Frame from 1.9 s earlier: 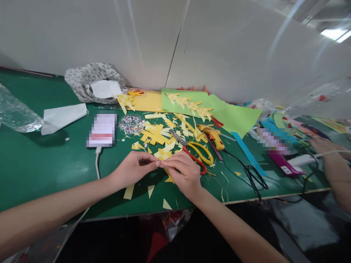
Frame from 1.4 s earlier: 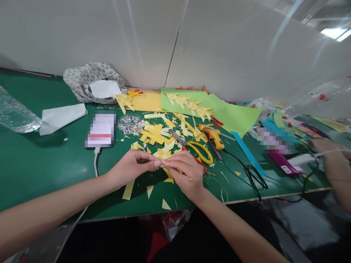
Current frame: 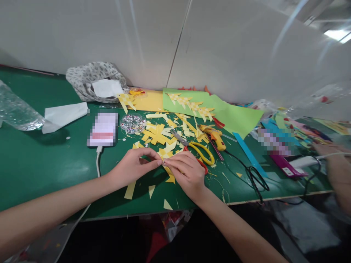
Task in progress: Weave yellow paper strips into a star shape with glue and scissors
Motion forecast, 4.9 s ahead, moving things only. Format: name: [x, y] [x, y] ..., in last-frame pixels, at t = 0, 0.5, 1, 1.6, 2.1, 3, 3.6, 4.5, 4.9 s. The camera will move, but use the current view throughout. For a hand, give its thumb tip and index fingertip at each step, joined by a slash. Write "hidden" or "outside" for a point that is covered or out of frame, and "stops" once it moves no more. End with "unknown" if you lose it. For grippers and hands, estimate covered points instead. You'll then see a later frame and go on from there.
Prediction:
tiny googly eye sticker: [163, 162] [163, 163] [163, 163] [162, 163] [172, 154] hidden hidden hidden hidden
left hand: [163, 160]/[160, 164] [163, 162]/[161, 165] [162, 162]/[160, 165] [161, 162]/[160, 165] [159, 160]/[157, 162] [155, 157]/[153, 153] [160, 156]/[158, 150] [162, 158]/[163, 151] [161, 159]/[163, 151]
right hand: [169, 164]/[162, 163] [168, 165]/[162, 164] [168, 164]/[162, 164] [165, 163]/[164, 164] [173, 156]/[170, 154] [167, 165]/[162, 162] [171, 162]/[164, 158] [168, 161]/[163, 159] [168, 161]/[163, 159]

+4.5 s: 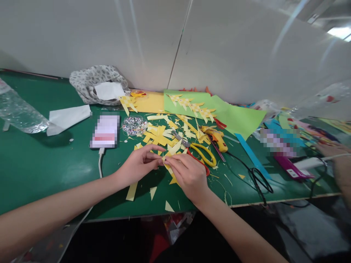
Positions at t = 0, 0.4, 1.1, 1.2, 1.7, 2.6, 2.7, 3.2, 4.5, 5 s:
woven yellow paper fish: [169, 161] [169, 160] [169, 162] [170, 163] [170, 163] [173, 164] [172, 166] [173, 168] [173, 161] [173, 161]
golden yellow paper strip: hidden hidden hidden hidden hidden hidden hidden hidden [161, 133] [152, 114]
left hand: [163, 160]/[164, 152] [163, 160]/[164, 153] [163, 161]/[163, 152] [164, 160]/[162, 151] [160, 156]/[148, 154] [160, 158]/[160, 154] [161, 159]/[161, 160] [162, 164]/[162, 167] [158, 148]/[162, 142] [144, 124]/[141, 120]
right hand: [170, 163]/[164, 161] [169, 163]/[165, 160] [168, 164]/[162, 162] [167, 164]/[162, 162] [176, 155]/[183, 137] [176, 158]/[180, 137] [176, 158]/[179, 138] [171, 144]/[171, 133] [194, 136]/[195, 138] [179, 128]/[180, 133]

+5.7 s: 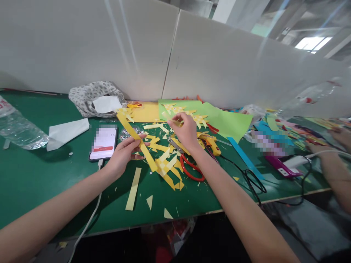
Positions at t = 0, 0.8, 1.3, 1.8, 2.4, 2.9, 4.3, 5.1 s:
golden yellow paper strip: [139, 141] [135, 137] [133, 136] [141, 144] [148, 154] [151, 162] stops
pale yellow paper strip: hidden hidden hidden [182, 139] [184, 134] [175, 139] [164, 160] [164, 157]
left hand: [142, 140]/[145, 136] [140, 138]/[136, 138] [134, 135]/[132, 133] [143, 142]/[143, 141] [150, 148]/[151, 149] [154, 156]/[155, 159] [151, 164]/[152, 152] [149, 158]/[152, 152]
right hand: [169, 122]/[173, 122] [160, 147]/[166, 146] [149, 165]/[152, 165] [179, 134]/[173, 125] [187, 129]/[185, 125] [174, 134]/[174, 133] [159, 153]/[159, 155] [159, 156]/[159, 156]

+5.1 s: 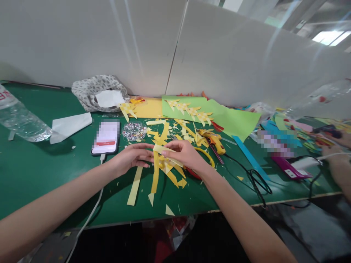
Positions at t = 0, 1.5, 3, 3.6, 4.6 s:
golden yellow paper strip: [156, 157] [134, 127] [146, 132] [147, 133] [159, 146]
pale yellow paper strip: [167, 154] [157, 132] [163, 145] [164, 147] [167, 167]
pale yellow paper strip: [135, 185] [183, 133] [184, 132] [178, 152] [186, 142]
left hand: [152, 154]/[155, 148] [146, 140]/[141, 140] [148, 142]/[145, 137] [149, 143]/[146, 136] [155, 156]/[157, 141]
right hand: [162, 153]/[162, 152] [181, 135]/[181, 131] [177, 143]/[180, 138] [182, 152]/[172, 147] [195, 126]/[179, 137]

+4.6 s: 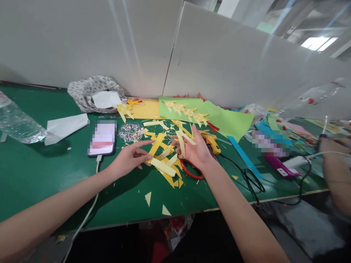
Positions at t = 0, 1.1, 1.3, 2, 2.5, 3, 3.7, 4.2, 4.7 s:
pale yellow paper strip: [182, 142] [172, 137] [171, 137] [157, 151] [156, 152] [159, 156] [160, 160] [161, 162] [161, 163]
left hand: [152, 157]/[154, 141] [153, 159]/[156, 145] [153, 160]/[156, 146] [153, 157]/[151, 148] [152, 155]/[151, 144] [153, 155]/[152, 143] [154, 160]/[152, 143] stops
right hand: [190, 127]/[176, 138] [174, 136]/[171, 143] [172, 137]/[170, 144] [160, 152]/[161, 159] [158, 152]/[160, 159] [158, 154]/[159, 159] [156, 154]/[159, 158] [154, 154]/[156, 154] [154, 154]/[157, 155]

